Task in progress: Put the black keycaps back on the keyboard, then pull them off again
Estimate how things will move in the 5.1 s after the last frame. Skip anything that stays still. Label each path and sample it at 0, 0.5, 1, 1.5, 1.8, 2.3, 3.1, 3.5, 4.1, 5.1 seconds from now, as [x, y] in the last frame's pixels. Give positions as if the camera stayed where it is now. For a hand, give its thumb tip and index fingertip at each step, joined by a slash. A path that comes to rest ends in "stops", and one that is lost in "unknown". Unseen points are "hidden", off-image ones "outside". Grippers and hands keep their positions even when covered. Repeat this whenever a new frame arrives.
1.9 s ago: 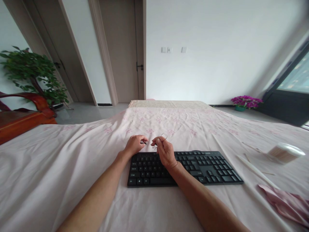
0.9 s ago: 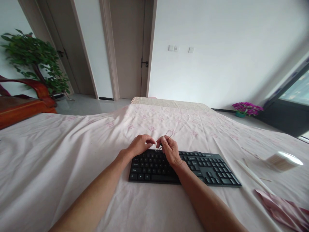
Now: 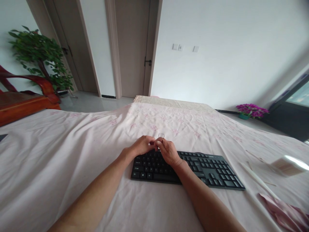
wire keycap puller: [160, 142] [166, 142] [169, 141] [172, 140] [171, 139] [169, 140] stops
black keycap: hidden hidden [160, 147] [152, 133] [147, 129] [153, 134] [153, 140] stops
left hand: [156, 146]/[156, 150] [160, 154]/[160, 152] [159, 149]/[158, 150] [153, 136]/[154, 133] [148, 131]/[148, 128] [152, 136]/[154, 132] [152, 140]/[154, 140] [150, 140]/[153, 139] [143, 138]/[144, 135] [142, 140]/[144, 138]
right hand: [158, 141]/[156, 148] [163, 140]/[161, 148] [166, 139]/[161, 145] [170, 137]/[164, 142] [169, 137]/[163, 142] [168, 137]/[163, 143] stops

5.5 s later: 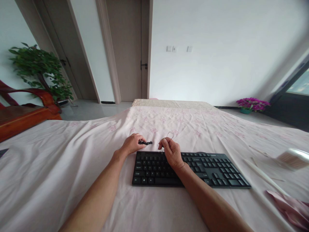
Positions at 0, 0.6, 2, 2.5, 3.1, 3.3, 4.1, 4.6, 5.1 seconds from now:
wire keycap puller: [167, 142] [166, 142] [167, 143] [167, 142] [167, 142] [167, 142] [167, 142] [169, 141] [177, 140]
left hand: [144, 145]/[146, 143] [145, 144]/[146, 142] [146, 142]/[145, 140] [143, 143]/[145, 142] [142, 143]/[145, 141] [143, 144]/[144, 140] [138, 143]/[139, 141] [139, 142]/[139, 139] [153, 140]/[152, 143]
right hand: [164, 140]/[161, 146] [164, 140]/[161, 146] [164, 140]/[161, 146] [165, 139]/[161, 146] [164, 140]/[160, 146] [164, 140]/[161, 145] [164, 140]/[161, 146] [166, 138]/[162, 144] [175, 137]/[171, 143]

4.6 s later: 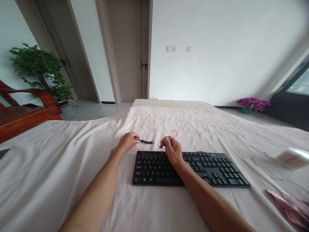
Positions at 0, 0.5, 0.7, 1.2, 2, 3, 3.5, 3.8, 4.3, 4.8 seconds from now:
wire keycap puller: [169, 141] [177, 139] [174, 141] [169, 144] [168, 144] [171, 148] [174, 145] [172, 143] stops
black keycap: hidden hidden hidden hidden hidden hidden [162, 146] [150, 135] [156, 140] [156, 142]
left hand: [139, 142]/[139, 139] [153, 140]/[152, 143] [160, 149]/[162, 150] [162, 153]/[163, 154] [164, 154]/[163, 154] [166, 149]/[163, 153] [161, 148]/[164, 145] [149, 137]/[150, 134] [154, 141]/[156, 140] [154, 143]/[156, 143]
right hand: [166, 138]/[162, 144] [175, 137]/[171, 143] [173, 138]/[169, 146] [165, 143]/[164, 152] [165, 143]/[164, 152] [166, 147]/[163, 153] [171, 143]/[165, 146] [169, 141]/[164, 146] stops

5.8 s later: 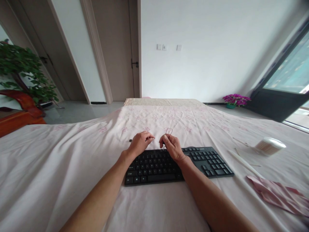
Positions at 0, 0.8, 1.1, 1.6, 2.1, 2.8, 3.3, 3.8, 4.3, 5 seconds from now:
black keycap: hidden hidden hidden hidden hidden hidden hidden [159, 144] [147, 133] [151, 136]
left hand: [153, 139]/[154, 139] [158, 151]/[158, 153] [159, 151]/[158, 153] [160, 151]/[159, 153] [162, 149]/[160, 152] [164, 149]/[163, 152] [161, 147]/[157, 150] [159, 149]/[160, 145] [148, 135]/[148, 132] [150, 138]/[151, 135]
right hand: [164, 136]/[161, 144] [158, 139]/[158, 148] [158, 140]/[158, 149] [159, 140]/[159, 149] [161, 140]/[160, 148] [165, 139]/[163, 149] [160, 145]/[156, 149] [164, 139]/[158, 143] [167, 135]/[161, 140] [166, 136]/[160, 141]

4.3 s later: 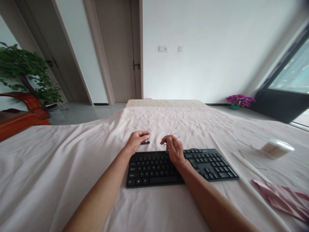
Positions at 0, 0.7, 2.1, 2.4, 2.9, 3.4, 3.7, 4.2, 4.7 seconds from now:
black keycap: [149, 134] [153, 138] [159, 140] [154, 137] [153, 139] [152, 141] [152, 142] [151, 142] hidden
left hand: [150, 136]/[150, 134] [152, 140]/[153, 137] [161, 140]/[160, 138] [154, 138]/[154, 136] [151, 140]/[154, 138] [151, 143]/[153, 141] [150, 143]/[153, 141] [150, 143]/[153, 140] [159, 145]/[163, 143]
right hand: [169, 137]/[163, 142] [168, 138]/[162, 142] [161, 140]/[160, 140] [161, 139]/[161, 141] [161, 139]/[160, 141] [161, 139]/[161, 141] [164, 138]/[161, 140] [168, 134]/[163, 139] [169, 142]/[164, 147]

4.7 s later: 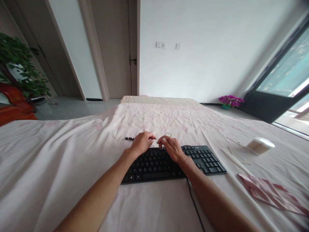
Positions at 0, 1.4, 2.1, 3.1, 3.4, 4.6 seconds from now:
wire keycap puller: [166, 140] [168, 141] [169, 142] [171, 140] [171, 141] [152, 167]
black keycap: hidden hidden [161, 143] [152, 135] [152, 139] [146, 138]
left hand: [153, 141]/[157, 140] [163, 149]/[162, 149] [160, 147]/[159, 145] [150, 136]/[150, 135] [149, 139]/[151, 138] [119, 137]/[123, 134]
right hand: [163, 138]/[158, 144] [166, 139]/[163, 147] [167, 139]/[160, 141] [168, 137]/[162, 140] [168, 138]/[161, 140] [162, 157]/[150, 154]

